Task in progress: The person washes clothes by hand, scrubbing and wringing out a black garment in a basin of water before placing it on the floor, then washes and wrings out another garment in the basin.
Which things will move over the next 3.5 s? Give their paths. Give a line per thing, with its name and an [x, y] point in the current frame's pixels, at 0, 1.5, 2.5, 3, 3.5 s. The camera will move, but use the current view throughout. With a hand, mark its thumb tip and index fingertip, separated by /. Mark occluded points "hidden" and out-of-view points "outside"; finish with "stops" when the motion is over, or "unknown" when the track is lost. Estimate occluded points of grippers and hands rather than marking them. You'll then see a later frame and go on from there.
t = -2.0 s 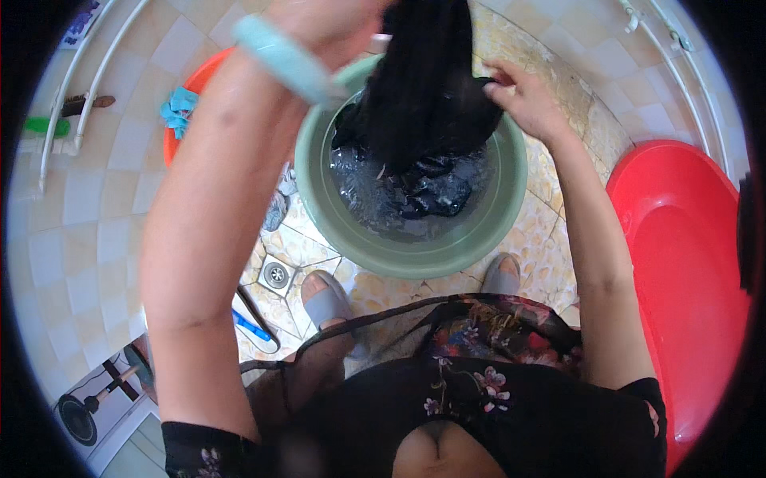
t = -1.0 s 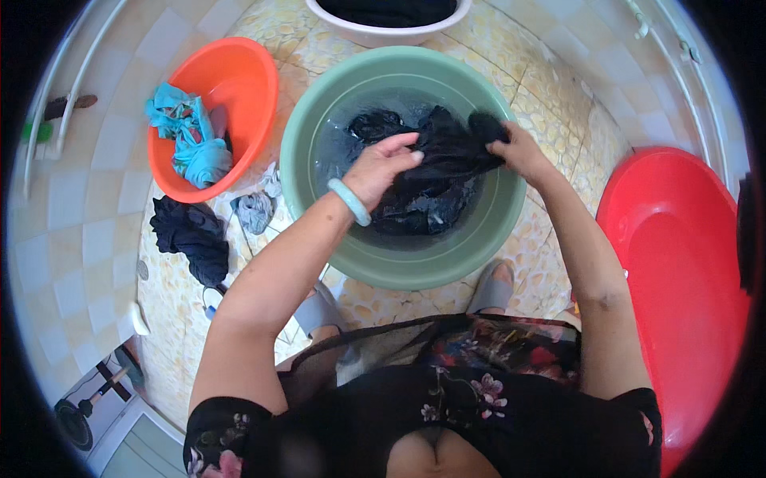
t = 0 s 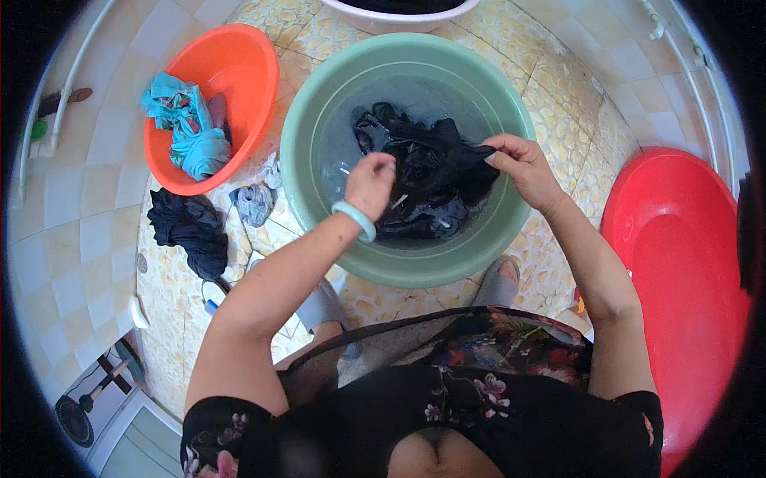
wet black garment: [431, 171] [495, 158] [461, 109] [499, 17] [467, 48]
left hand: [388, 164]/[389, 156] [399, 179]/[397, 161] [180, 2]/outside unknown
right hand: [488, 156]/[481, 153] [670, 87]/[661, 74] [668, 41]/[650, 15] unknown

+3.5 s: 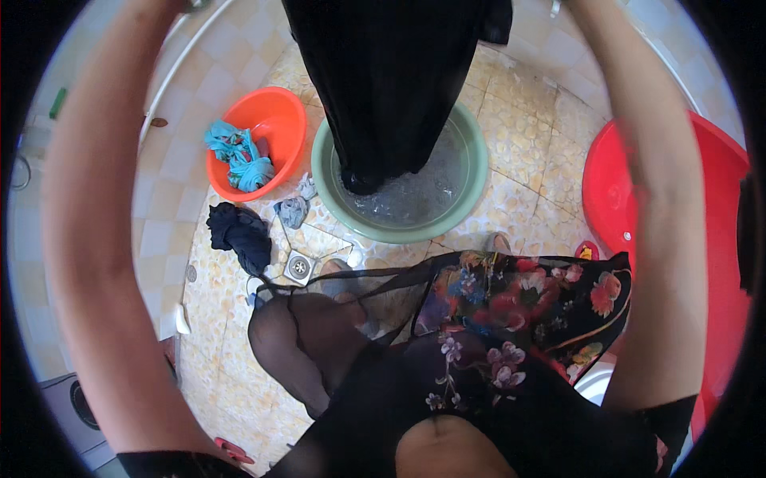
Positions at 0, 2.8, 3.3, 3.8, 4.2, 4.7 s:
wet black garment: [389, 78] [406, 102] [399, 169] [396, 162] [388, 106] [403, 139]
left hand: outside [316, 20]/[313, 14] [382, 190]/[384, 167] [371, 172]/[374, 162] [354, 69]/[363, 51] [376, 121]/[395, 143]

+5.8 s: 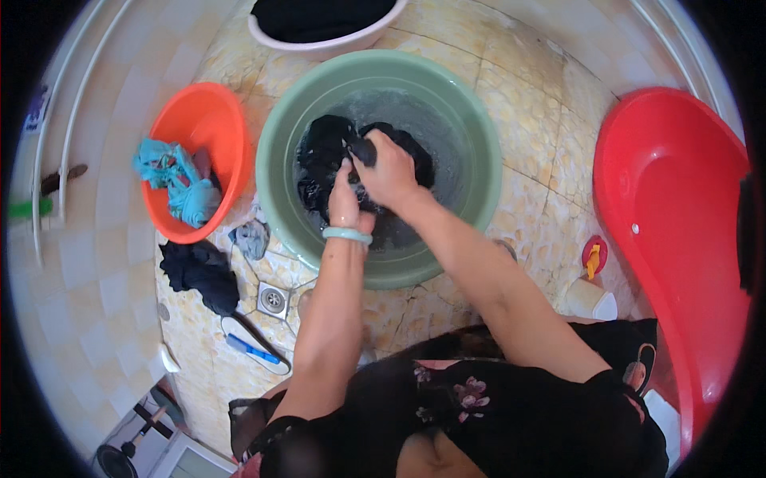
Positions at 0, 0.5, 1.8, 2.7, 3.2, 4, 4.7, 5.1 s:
wet black garment: [353, 161] [381, 167] [342, 168] [376, 182] [353, 182] [372, 184] [357, 190] [365, 190]
left hand: [338, 158]/[357, 156] [385, 151]/[375, 127] [347, 157]/[356, 149] [375, 136]/[376, 131] [360, 141]/[385, 143] [360, 144]/[360, 136] [395, 177]/[377, 150] [380, 177]/[380, 160]
right hand: [349, 164]/[361, 145] [410, 132]/[417, 115] [342, 193]/[347, 173] [427, 120]/[428, 112] [388, 142]/[389, 134] [409, 149]/[418, 154] [414, 173]/[413, 141] [413, 152]/[416, 133]

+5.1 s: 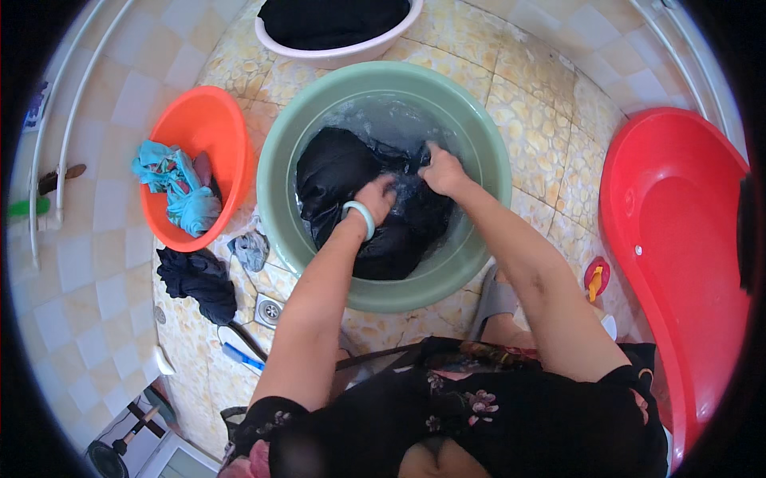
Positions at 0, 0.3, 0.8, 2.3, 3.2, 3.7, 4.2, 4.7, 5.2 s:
wet black garment: [373, 203] [374, 193] [351, 196] [393, 191] [392, 182] [367, 215] [386, 185] [379, 181] [400, 187]
left hand: [389, 191]/[390, 172] [338, 163]/[390, 152] [348, 171]/[360, 161] [351, 130]/[375, 127] [362, 165]/[368, 171] [347, 168]/[375, 162] [368, 174]/[372, 159] [379, 196]/[377, 160] [369, 187]/[355, 172]
right hand: [425, 167]/[428, 147] [403, 234]/[375, 204] [348, 184]/[359, 164] [428, 183]/[432, 165] [441, 167]/[441, 152] [353, 287]/[341, 264] [391, 151]/[403, 149] [426, 201]/[419, 185] [451, 179]/[424, 154]

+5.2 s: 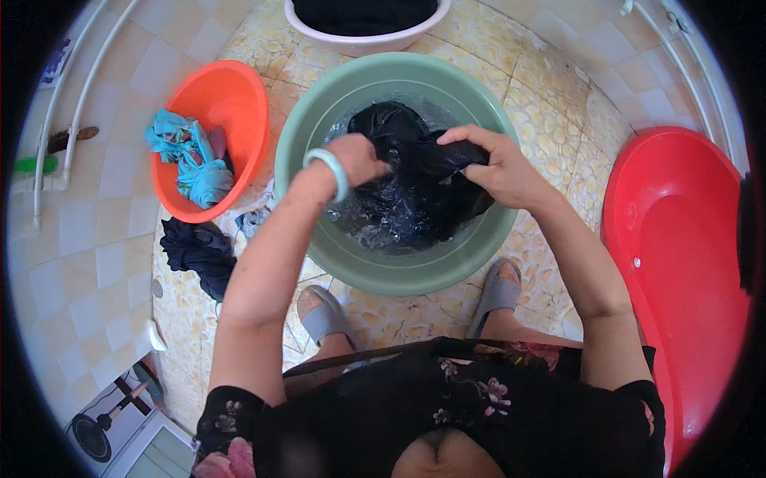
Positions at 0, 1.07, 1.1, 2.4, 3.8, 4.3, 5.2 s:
wet black garment: [416, 173] [388, 168] [389, 166] [366, 212] [404, 194] [392, 146] [414, 127]
left hand: [385, 172]/[372, 157] [429, 160]/[424, 131] [424, 162]/[419, 130] [338, 158]/[374, 152] [378, 178]/[363, 147] [344, 63]/[350, 52] [409, 120]/[456, 102]
right hand: [469, 168]/[445, 142] [427, 173]/[423, 112] [427, 169]/[422, 117] [345, 291]/[323, 272] [438, 183]/[430, 152] [450, 117]/[387, 5] outside

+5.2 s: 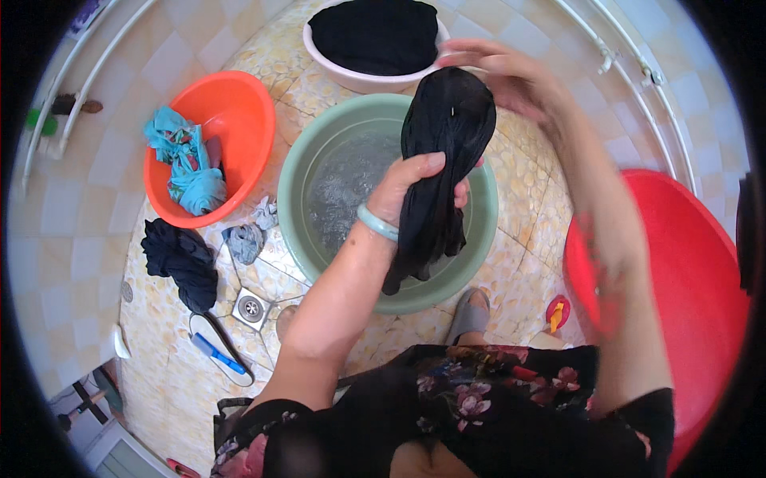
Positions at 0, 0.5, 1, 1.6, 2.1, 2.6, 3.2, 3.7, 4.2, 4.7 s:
wet black garment: [440, 161] [487, 185] [487, 208] [477, 190] [496, 208] [482, 199] [422, 149] [438, 126] [455, 238] [425, 210]
left hand: [444, 155]/[472, 145] [502, 174]/[518, 178] [484, 157]/[475, 162] [482, 162]/[493, 163] [509, 166]/[526, 177] [511, 136]/[504, 137] [452, 109]/[426, 107] [478, 123]/[452, 98] [431, 275]/[466, 265] [401, 226]/[452, 206]
right hand: [491, 62]/[448, 47] [498, 106]/[466, 79] [432, 145]/[431, 137] [509, 86]/[441, 80] [567, 130]/[532, 107] [443, 75]/[455, 82] [520, 83]/[496, 83] [490, 174]/[411, 133] [455, 156]/[436, 167] [435, 145]/[425, 149]

